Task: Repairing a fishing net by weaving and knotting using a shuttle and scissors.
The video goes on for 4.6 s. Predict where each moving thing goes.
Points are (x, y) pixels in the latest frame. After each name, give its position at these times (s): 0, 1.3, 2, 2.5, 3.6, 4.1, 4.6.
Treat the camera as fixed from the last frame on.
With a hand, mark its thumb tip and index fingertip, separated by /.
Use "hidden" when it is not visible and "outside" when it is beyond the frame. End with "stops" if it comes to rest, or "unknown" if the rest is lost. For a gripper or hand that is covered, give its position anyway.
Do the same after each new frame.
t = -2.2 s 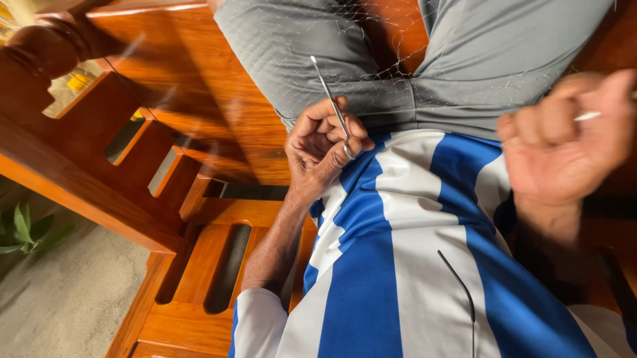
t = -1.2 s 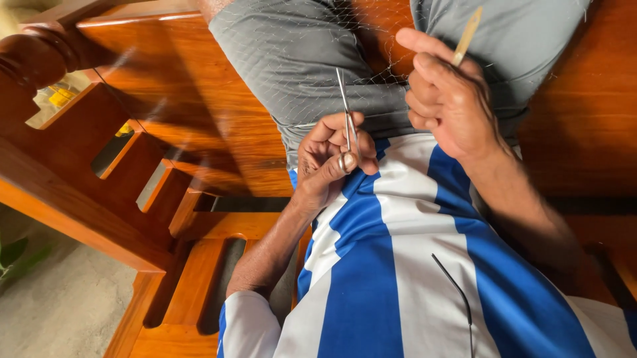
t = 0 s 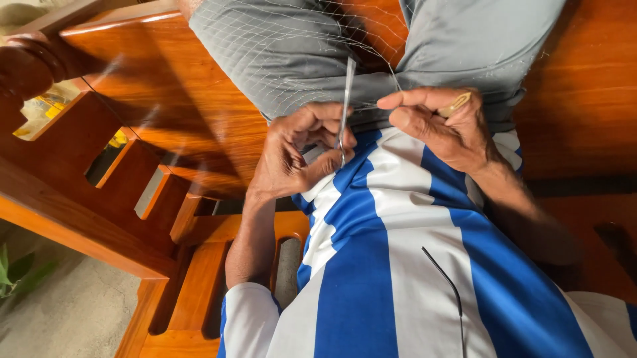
small metal scissors: (345, 109) (305, 124) (285, 117) (412, 181) (455, 91) (415, 158) (349, 126)
wooden netting shuttle: (454, 105) (503, 121) (610, 85) outside outside hidden hidden
fine mesh fishing net: (323, 58) (344, 50) (352, 69) (367, 48) (353, 21) (346, 2) outside
left hand: (351, 156)/(349, 110) (279, 170)/(321, 131) (264, 157)/(301, 120) (386, 216)/(420, 178) (439, 119)/(470, 87) (391, 190)/(417, 164) (348, 179)/(365, 127)
right hand: (390, 111)/(382, 101) (444, 115)/(419, 100) (496, 22)/(477, 30) outside/(622, 92) outside/(625, 114) (609, 22)/(618, 22) outside

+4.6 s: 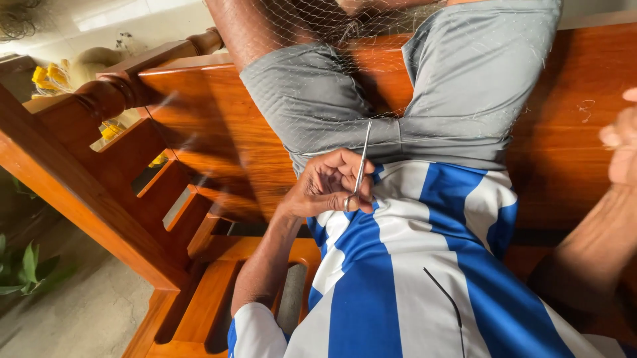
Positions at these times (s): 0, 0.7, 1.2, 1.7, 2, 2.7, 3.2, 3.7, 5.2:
small metal scissors: (361, 167) (340, 192) (310, 190) (311, 191) (317, 191) (319, 187) (320, 190) (328, 185) (367, 181)
wooden netting shuttle: hidden (417, 111) (416, 108) (415, 106) (422, 101) (429, 93) (464, 81) (484, 84) (424, 108)
fine mesh fishing net: (358, 60) (345, 92) (324, 105) (332, 121) (333, 122) (330, 122) (326, 117) (335, 108) (339, 105)
left hand: (357, 209)/(374, 169) (332, 225)/(349, 198) (301, 219)/(319, 197) (302, 219)/(319, 196) (309, 219)/(324, 195) (313, 215)/(327, 191) (312, 219)/(326, 196) (315, 213)/(336, 192) (370, 206)/(379, 179)
right hand: outside/(629, 92) (385, 120)/(374, 112) (342, 143)/(367, 145) (373, 137)/(374, 135) (380, 125)/(385, 130) (392, 119)/(382, 98) (408, 85)/(401, 84) (467, 63)/(439, 70) (428, 118)/(399, 107)

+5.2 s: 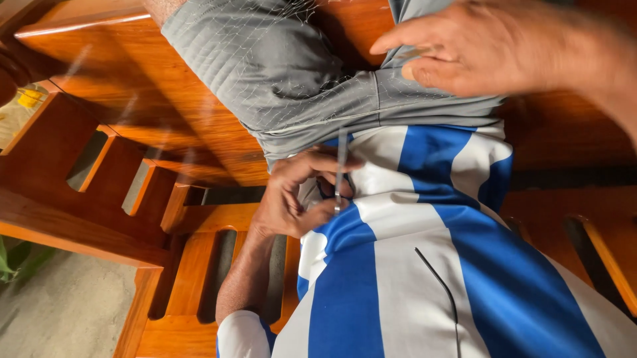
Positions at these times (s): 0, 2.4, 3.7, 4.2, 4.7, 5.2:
small metal scissors: (340, 171) (321, 174) (305, 162) (319, 163) (325, 161) (330, 101)
wooden netting shuttle: (413, 53) hidden (416, 35) (464, 84) outside (458, 2)
fine mesh fishing net: (299, 55) (319, 51) (288, 76) (310, 52) outside outside
left hand: (345, 205)/(355, 166) (317, 212)/(327, 186) (297, 202)/(319, 158) (309, 203)/(330, 163) (315, 207)/(338, 162) (332, 162)/(349, 100)
right hand: (417, 69)/(380, 51) (530, 16)/outside (368, 76)/(377, 74) (401, 104)/(405, 107) (405, 20)/outside (389, 7)/(383, 3)

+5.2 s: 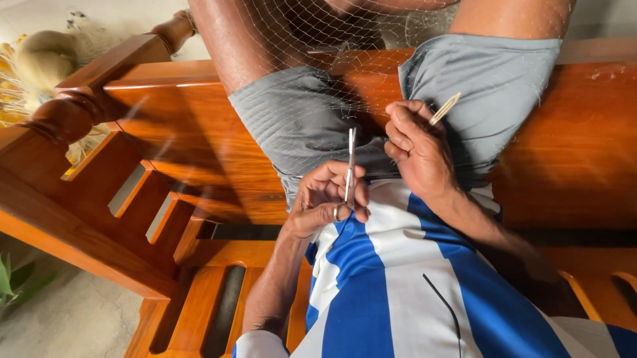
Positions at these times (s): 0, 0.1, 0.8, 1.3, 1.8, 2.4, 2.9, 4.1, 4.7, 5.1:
small metal scissors: (350, 171) (362, 176) (361, 169) (361, 163) (374, 163) (385, 143) (388, 133) (408, 155) (377, 127) (376, 117)
wooden netting shuttle: (440, 113) (444, 116) (435, 115) (442, 102) (433, 104) (418, 99) (416, 99) (422, 100) (432, 92) (430, 94)
fine mesh fishing net: (333, 60) (335, 59) (340, 63) (340, 72) (339, 72) (330, 78) stops
left hand: (349, 216)/(363, 171) (358, 220)/(374, 174) (361, 214)/(373, 166) (363, 206)/(373, 165) (371, 204)/(383, 165) (381, 178)/(394, 144) (384, 167)/(398, 142) (400, 191)/(412, 165) (377, 167)/(379, 132) (372, 155)/(376, 123)
right hand: (393, 111)/(389, 107) (399, 117)/(397, 115) (397, 123)/(396, 105) (414, 89)/(409, 97) (402, 101)/(391, 90) (382, 99)/(376, 103) (380, 99)/(379, 98) (380, 100)/(382, 93) (391, 86)/(391, 90) (392, 89)/(392, 93)

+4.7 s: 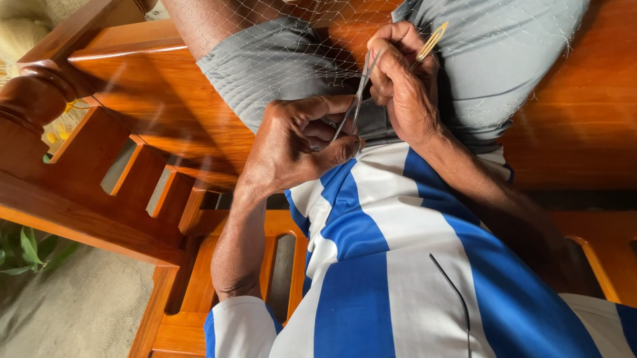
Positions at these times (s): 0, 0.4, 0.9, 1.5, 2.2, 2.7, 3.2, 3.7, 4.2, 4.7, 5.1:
small metal scissors: (357, 97) (358, 84) (352, 83) (351, 79) (358, 110) (377, 82) (369, 84) (371, 80) (375, 78) (386, 87) (394, 89)
left hand: (358, 145)/(361, 102) (353, 129)/(359, 91) (330, 123)/(352, 91) (331, 115)/(344, 106) (348, 162)/(372, 132) (352, 113)/(389, 89) (352, 113)/(380, 87) (353, 108)/(380, 85) (361, 111)/(383, 81) (378, 125)/(396, 93) (385, 123)/(405, 96)
right hand: (377, 42)/(378, 48) (378, 46)/(380, 50) (375, 48)/(377, 51) (374, 48)/(375, 53) (392, 33)/(382, 41) (399, 38)/(384, 43) (390, 36)/(381, 43) (384, 52)/(383, 36) (393, 37)/(385, 42) (396, 35)/(388, 45) (393, 42)/(393, 43)

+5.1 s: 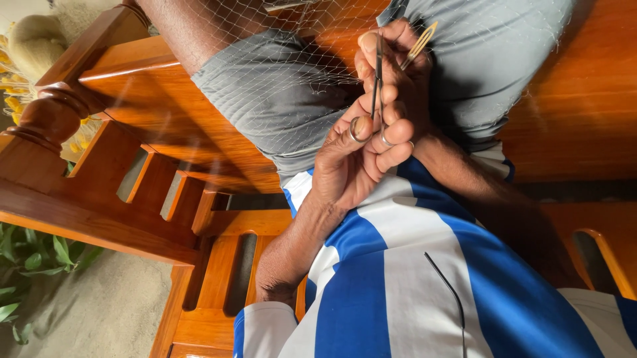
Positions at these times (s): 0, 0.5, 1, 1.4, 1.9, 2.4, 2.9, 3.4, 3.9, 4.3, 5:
small metal scissors: (377, 87) (374, 79) (376, 76) (375, 76) (376, 94) (298, 133) (274, 128) (272, 130) (278, 132) (282, 131) (294, 145)
wooden netting shuttle: (418, 47) (422, 45) (422, 44) (423, 45) (417, 44) (402, 38) (397, 39) (393, 40) (394, 35) (419, 18) (454, 49)
fine mesh fishing net: (299, 45) (300, 44) (300, 42) (299, 37) (286, 8) (282, 18) (285, 27) (278, 36) (282, 29) outside (304, 3)
left hand: (369, 123)/(391, 94) (359, 110)/(387, 82) (360, 108)/(386, 80) (363, 108)/(387, 77) (369, 133)/(389, 94) (304, 174)/(314, 136) (277, 169)/(291, 133) (276, 170)/(290, 133) (287, 173)/(294, 135) (292, 172)/(299, 135) (299, 187)/(310, 143)
right hand: (378, 38)/(378, 39) (377, 35)/(381, 44) (377, 38)/(379, 45) (383, 59)/(380, 47) (376, 37)/(366, 30) (338, 56)/(333, 41) (343, 57)/(333, 50) (341, 54)/(331, 42) (348, 46)/(339, 32) outside (409, 40)/(402, 34)

